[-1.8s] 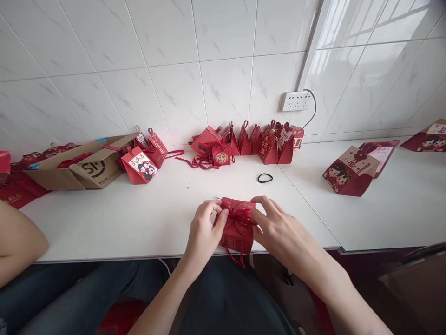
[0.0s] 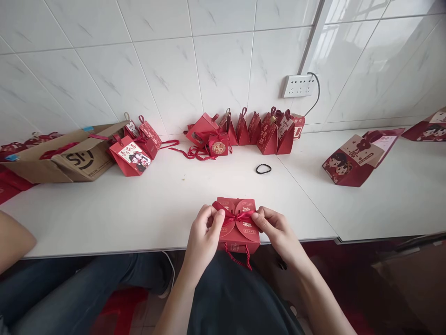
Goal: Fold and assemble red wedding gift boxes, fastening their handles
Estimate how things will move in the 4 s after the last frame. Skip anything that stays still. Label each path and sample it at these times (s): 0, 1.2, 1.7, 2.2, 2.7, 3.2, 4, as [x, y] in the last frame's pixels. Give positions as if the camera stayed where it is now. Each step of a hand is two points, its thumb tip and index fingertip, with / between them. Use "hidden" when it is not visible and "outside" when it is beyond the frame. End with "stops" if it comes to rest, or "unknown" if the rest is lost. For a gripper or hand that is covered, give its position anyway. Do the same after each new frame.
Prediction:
red square gift box with ribbon bow: [237, 224] [239, 225] [236, 207] [232, 204] [240, 209] [241, 214] [243, 215]
left hand: [223, 209]/[215, 226] [225, 214]/[218, 230] [209, 208]/[198, 194] [215, 205]/[214, 190] [226, 224]/[231, 222] [235, 193]/[237, 198] [243, 200]/[242, 203]
right hand: [252, 210]/[265, 228] [242, 216]/[241, 220] [278, 219]/[265, 206] [238, 217]/[246, 182] [240, 230]/[253, 187] [267, 199]/[261, 212] [258, 231]/[272, 254]

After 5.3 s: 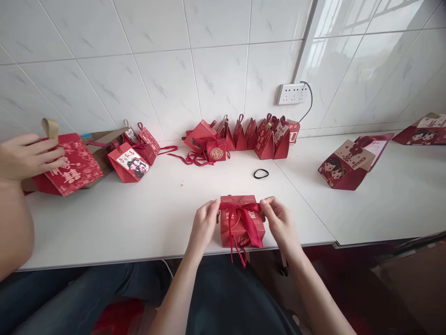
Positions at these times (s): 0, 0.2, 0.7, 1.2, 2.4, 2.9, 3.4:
red square gift box with ribbon bow: [241, 221] [240, 220] [237, 217] [239, 220] [242, 221] [256, 229] [294, 235]
left hand: [220, 199]/[214, 216] [222, 199]/[219, 208] [224, 200]/[221, 201] [224, 200]/[220, 198] [216, 207]/[209, 219] [231, 227]/[233, 228] [264, 251]/[271, 256]
right hand: [262, 199]/[264, 212] [257, 214]/[247, 208] [234, 220]/[232, 225] [248, 237]/[259, 191] [244, 242]/[255, 193] [257, 253]/[288, 210] [291, 260]/[358, 228]

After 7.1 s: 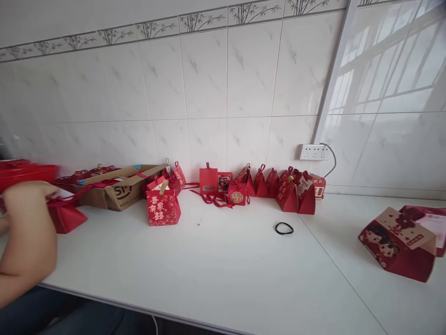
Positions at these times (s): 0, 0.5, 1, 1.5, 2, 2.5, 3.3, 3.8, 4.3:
red floral gift box with gold loop handle: [163, 207] [163, 205] [191, 197] [253, 230] [245, 231] stops
left hand: [189, 241]/[184, 250] [159, 207]/[148, 203] [179, 197]/[177, 201] [247, 233]/[242, 222] [242, 223]/[243, 216] [243, 224]/[253, 221] [241, 225]/[251, 216] stops

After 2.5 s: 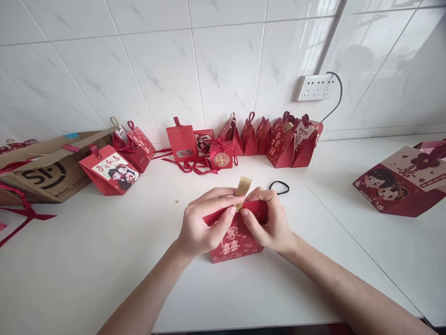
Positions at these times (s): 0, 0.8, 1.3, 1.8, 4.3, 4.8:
left hand: [232, 206]/[249, 200] [230, 207]/[245, 193] [230, 207]/[245, 194] [232, 205]/[245, 192] stops
right hand: [244, 209]/[249, 206] [247, 210]/[238, 208] [245, 210]/[246, 208] [245, 207]/[247, 210] unknown

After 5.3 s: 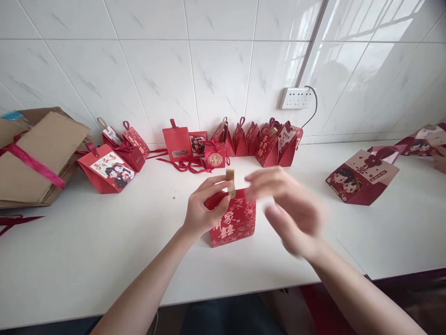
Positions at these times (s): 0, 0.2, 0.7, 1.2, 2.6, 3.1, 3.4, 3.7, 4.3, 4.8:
red floral gift box with gold loop handle: [233, 218] [232, 219] [231, 217] [231, 218] [231, 217] [231, 217] [232, 216] [231, 213] [236, 175] [240, 182]
left hand: [229, 196]/[235, 184] [227, 196]/[236, 183] [227, 197]/[238, 185] [228, 197]/[237, 184] [228, 199]/[238, 185] [227, 197]/[238, 185] [227, 196]/[224, 172] [219, 193]/[218, 172] [235, 195]/[222, 177] [232, 198]/[218, 176]

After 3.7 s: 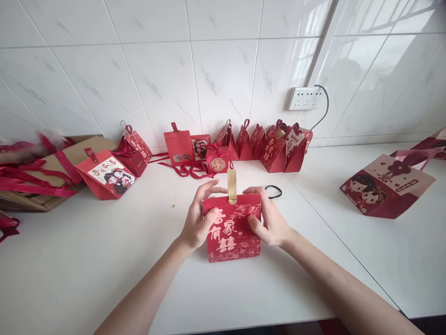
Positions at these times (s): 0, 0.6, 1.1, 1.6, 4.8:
red floral gift box with gold loop handle: [233, 228] [240, 182] [244, 191] [236, 196] hidden
left hand: [220, 204]/[219, 181] [238, 206]/[225, 185] [235, 209]/[220, 183] [220, 187]/[216, 194] unknown
right hand: [248, 216]/[246, 199] [258, 185]/[258, 185] [265, 180]/[258, 185] [256, 190]/[261, 200] unknown

